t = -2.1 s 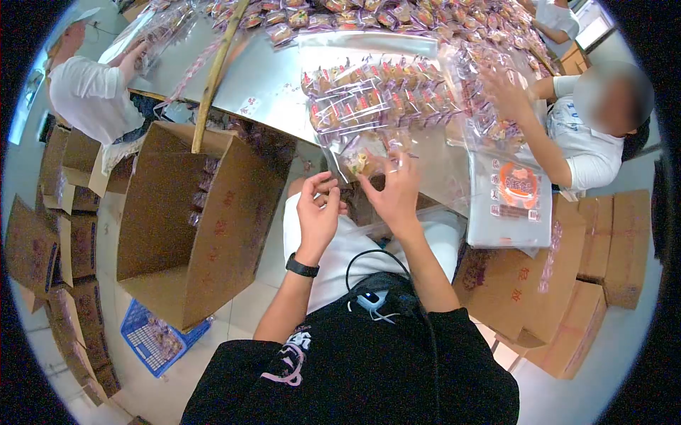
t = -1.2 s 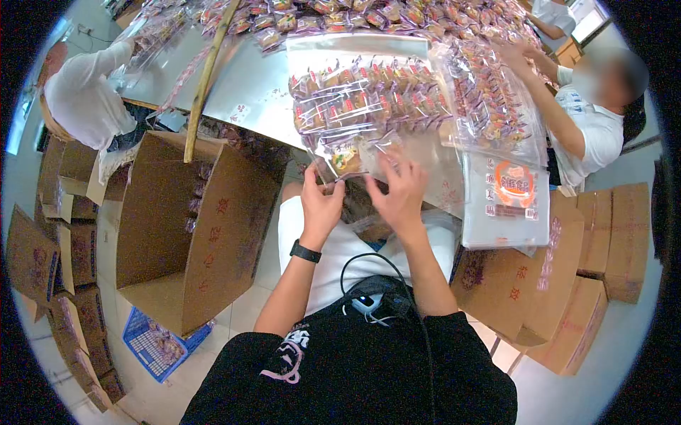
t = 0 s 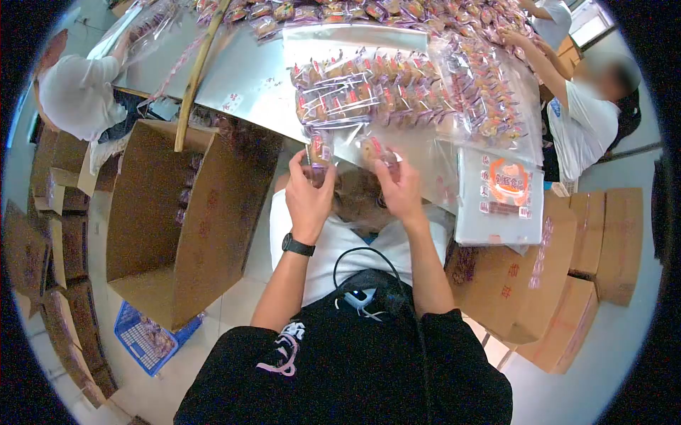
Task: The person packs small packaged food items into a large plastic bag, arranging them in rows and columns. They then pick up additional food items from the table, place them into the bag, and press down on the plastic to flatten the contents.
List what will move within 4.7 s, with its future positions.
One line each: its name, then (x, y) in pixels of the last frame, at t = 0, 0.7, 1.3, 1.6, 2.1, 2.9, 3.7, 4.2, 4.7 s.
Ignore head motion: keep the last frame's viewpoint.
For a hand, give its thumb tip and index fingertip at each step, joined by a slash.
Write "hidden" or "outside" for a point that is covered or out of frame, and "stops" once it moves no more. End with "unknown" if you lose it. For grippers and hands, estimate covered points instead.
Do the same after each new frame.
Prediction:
small cake in purple-edged wrapper: (377, 154) (344, 143) stops
small cake in purple-edged wrapper: hidden hidden hidden hidden hidden hidden outside outside (442, 51)
small cake in purple-edged wrapper: hidden hidden hidden hidden hidden hidden outside (428, 3) (460, 64)
small cake in purple-edged wrapper: hidden hidden hidden hidden hidden hidden outside (384, 18) (420, 81)
left hand: (331, 168)/(306, 151) (335, 172)/(309, 152) (303, 190)/(281, 166) (316, 210)/(285, 181) (307, 179)/(289, 171) (299, 177)/(284, 174) (296, 177)/(282, 174) (300, 178)/(285, 172) (305, 179)/(288, 172)
right hand: (371, 171)/(382, 150) (343, 166)/(366, 131) (371, 189)/(373, 181) (393, 47)/(412, 19) (326, 21)/outside (327, 12)/outside outside (422, 22)/(421, 15) (445, 83)/(451, 68)

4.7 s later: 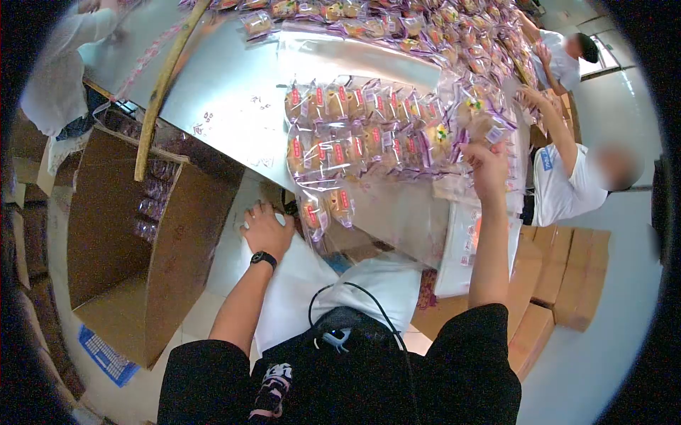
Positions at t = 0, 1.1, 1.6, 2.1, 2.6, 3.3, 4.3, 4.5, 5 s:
small cake in purple-edged wrapper: (470, 108) (407, 227) (395, 229) (396, 249) (386, 246) (373, 250) (368, 215) (361, 205) (363, 200)
small cake in purple-edged wrapper: (486, 129) (409, 262) (430, 267) (449, 264) (432, 255) (431, 242) (408, 214) (415, 215) (391, 206)
small cake in purple-edged wrapper: hidden (404, 274) (413, 279) (430, 289) (411, 283) (411, 268) (409, 247) (407, 236) (394, 243)
left hand: (285, 218)/(266, 206) (387, 282)/(377, 253) (382, 254)/(379, 218) (405, 265)/(386, 232) (392, 267)/(375, 248) (379, 264)/(362, 241) (380, 243)/(377, 227) (378, 238)/(380, 219) (371, 230)/(378, 208)
right hand: (465, 146)/(474, 129) (390, 284)/(402, 246) (408, 290)/(408, 244) (444, 281)/(428, 244) (413, 269)/(416, 244) (418, 246)/(434, 229) (415, 217)/(422, 202) (410, 207)/(410, 196) (393, 206)/(397, 183)

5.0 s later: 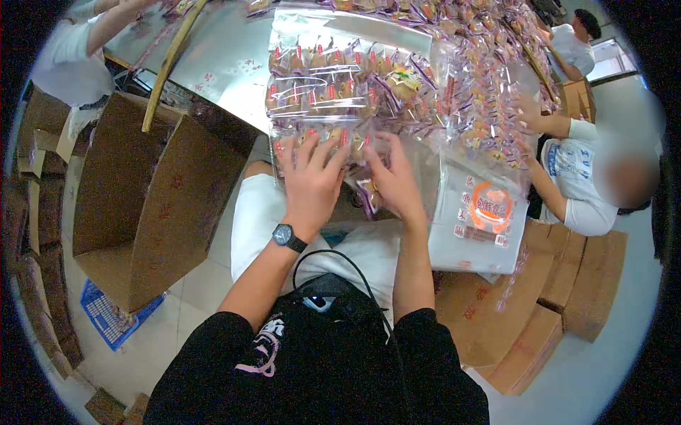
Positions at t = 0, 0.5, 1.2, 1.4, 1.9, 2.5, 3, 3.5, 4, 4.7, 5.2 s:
small cake in purple-edged wrapper: (371, 193) (392, 180) (388, 159) (384, 149) (379, 146) stops
small cake in purple-edged wrapper: (403, 83) (403, 83) (403, 83) (403, 83) (403, 83) (395, 224) (399, 160) (401, 149) stops
left hand: (341, 171)/(344, 143) (346, 164)/(361, 142) (357, 171)/(367, 143) (371, 180)/(382, 153) (376, 163)/(375, 156) (371, 165)/(370, 160) (369, 170)/(371, 155) (363, 250)/(377, 237) (284, 182)/(252, 153) (281, 168)/(268, 156) (280, 178)/(255, 161)
right hand: (367, 150)/(375, 133) (390, 179)/(410, 148) (397, 151)/(412, 139) (392, 141)/(399, 131) (423, 159)/(448, 148) (393, 228)/(403, 204) (388, 167)/(414, 148) (392, 158)/(416, 139) (400, 162)/(417, 147) (392, 169)/(416, 154) (407, 214)/(416, 206)

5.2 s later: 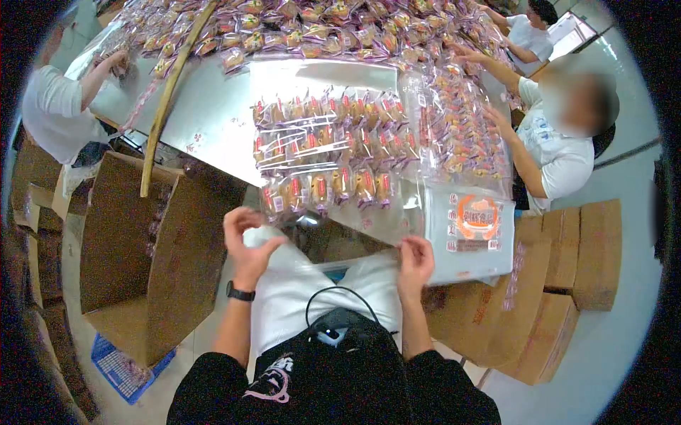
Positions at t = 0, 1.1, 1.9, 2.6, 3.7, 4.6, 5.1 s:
small cake in purple-edged wrapper: hidden hidden (457, 147) (451, 187) (469, 198) (468, 218) (380, 251)
small cake in purple-edged wrapper: hidden hidden (435, 159) (427, 206) (425, 217) stops
small cake in purple-edged wrapper: hidden hidden (443, 142) (439, 183) (438, 190) stops
left hand: (280, 230)/(254, 216) (238, 127)/(232, 129) (239, 126)/(231, 131) (321, 264)/(312, 249) (320, 226)/(295, 217) (337, 225)/(343, 212) (333, 215)/(337, 195)
right hand: (402, 241)/(409, 233) (348, 46)/(353, 28) (455, 154)/(466, 144) (438, 199)/(462, 184) (454, 206)/(480, 203) (451, 229)/(483, 223) (375, 276)/(385, 238)

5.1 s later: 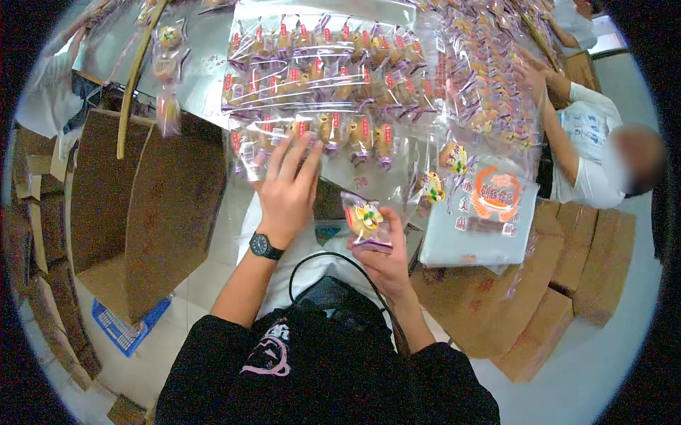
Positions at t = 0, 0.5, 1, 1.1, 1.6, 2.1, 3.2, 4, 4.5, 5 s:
small cake in purple-edged wrapper: (366, 221) (389, 169) (384, 144) (383, 145) (382, 161) (400, 161) (382, 135) stops
small cake in purple-edged wrapper: (432, 187) (432, 187) (432, 187) (432, 187) (432, 187) (432, 187) (426, 191) (403, 222) (347, 193) (359, 178)
left hand: (312, 170)/(317, 145) (337, 180)/(341, 158) (347, 163)/(353, 137) (347, 160)/(351, 136) (348, 163)/(357, 134) (349, 168)/(352, 139) (358, 163)/(373, 136) (336, 182)/(341, 157) (294, 169)/(300, 144) (313, 172)/(312, 147)
right hand: (354, 251)/(376, 206) (390, 178)/(392, 162) (388, 162)/(394, 147) (382, 162)/(394, 150) (388, 177)/(405, 163) (383, 172)/(408, 154) (418, 204)/(446, 168) (397, 240)/(413, 198) (326, 218)/(352, 178) (342, 198)/(369, 171)

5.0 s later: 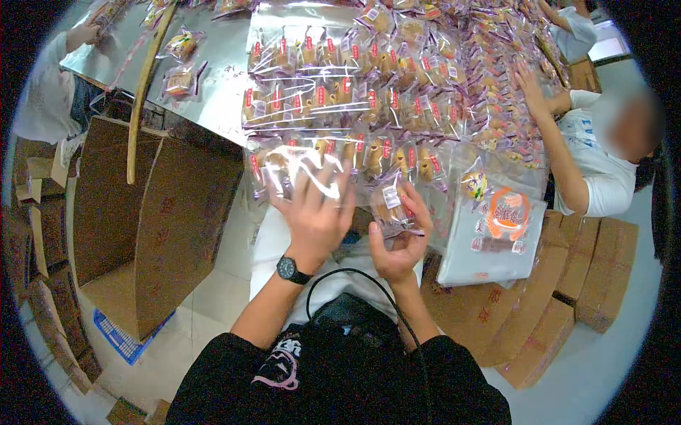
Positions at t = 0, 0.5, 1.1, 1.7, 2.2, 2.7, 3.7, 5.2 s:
small cake in purple-edged wrapper: (392, 205) (400, 201) (400, 165) (392, 157) stops
small cake in purple-edged wrapper: (475, 185) (475, 185) (475, 185) (475, 185) (475, 185) (475, 185) (475, 189) (384, 222)
left hand: (344, 197)/(345, 173) (364, 186)/(380, 163) (362, 188)/(371, 173) (364, 187)/(371, 162) (362, 190)/(362, 174) (358, 190)/(364, 165) stops
right hand: (373, 223)/(402, 199) (392, 215)/(411, 197) (385, 188)/(415, 163) (386, 184)/(395, 157) (386, 187)/(391, 159) (387, 177)/(389, 160) (473, 208)/(489, 174) (368, 241)/(393, 196)

